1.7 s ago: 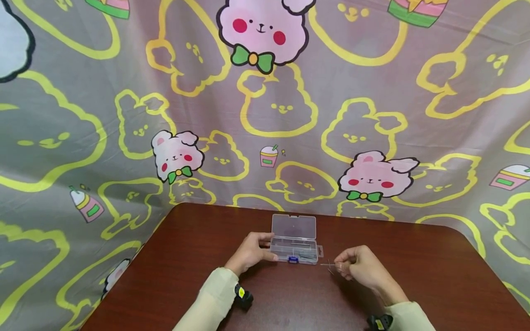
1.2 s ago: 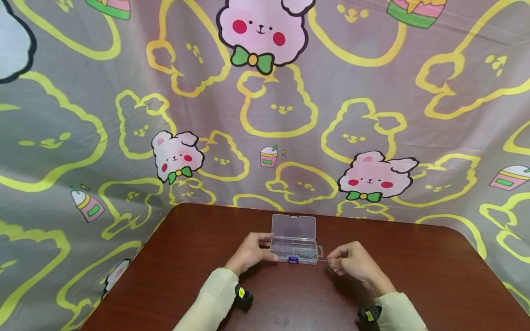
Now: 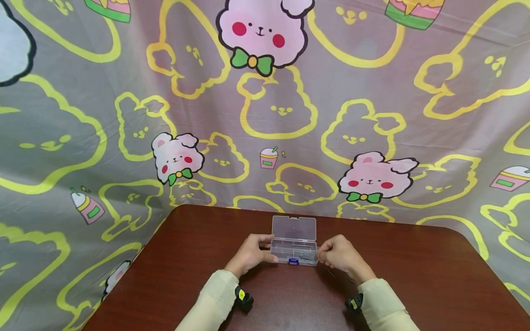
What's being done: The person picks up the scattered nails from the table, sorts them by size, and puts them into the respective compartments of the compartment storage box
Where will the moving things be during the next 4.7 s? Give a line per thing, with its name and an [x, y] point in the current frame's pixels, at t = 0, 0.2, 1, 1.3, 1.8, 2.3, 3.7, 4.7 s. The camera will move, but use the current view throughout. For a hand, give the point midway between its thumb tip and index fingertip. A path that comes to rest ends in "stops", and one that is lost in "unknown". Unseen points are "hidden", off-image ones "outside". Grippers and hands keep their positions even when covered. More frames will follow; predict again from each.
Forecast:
long silver nail: [311, 251] [309, 249] [301, 248] hidden hidden hidden hidden hidden
short silver nail: hidden hidden hidden hidden hidden hidden [347, 272] [319, 253]
right hand: [318, 258] [317, 258] [310, 257] [314, 256] [329, 265] [342, 275] [355, 279] [320, 257]

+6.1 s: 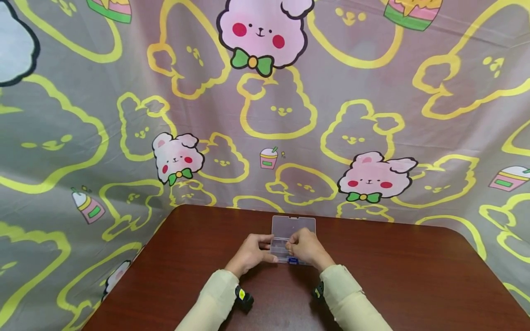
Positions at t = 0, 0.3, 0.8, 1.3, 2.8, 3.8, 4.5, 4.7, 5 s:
short silver nail: hidden hidden hidden hidden hidden [330, 273] [327, 259] [325, 255] [319, 252]
right hand: [288, 251] [288, 251] [282, 251] [298, 250] [334, 271] [337, 279] [334, 260] [331, 257] [325, 256]

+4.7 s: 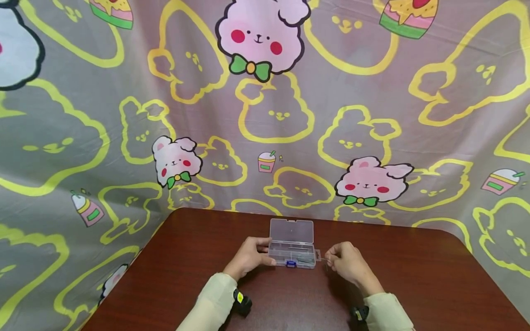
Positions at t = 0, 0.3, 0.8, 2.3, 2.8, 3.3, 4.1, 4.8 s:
short silver nail: [322, 258] [316, 255] [307, 251] hidden hidden hidden hidden hidden
right hand: [328, 260] [322, 259] [312, 256] [283, 256] [295, 253] [312, 256] [329, 263] [327, 269]

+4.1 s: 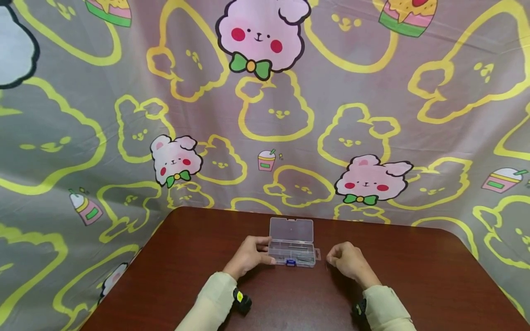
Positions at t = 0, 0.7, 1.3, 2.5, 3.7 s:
short silver nail: [326, 266] [327, 266] [327, 266] [315, 251] [283, 250]
right hand: [329, 262] [327, 267] [332, 267] [320, 254] [287, 254]

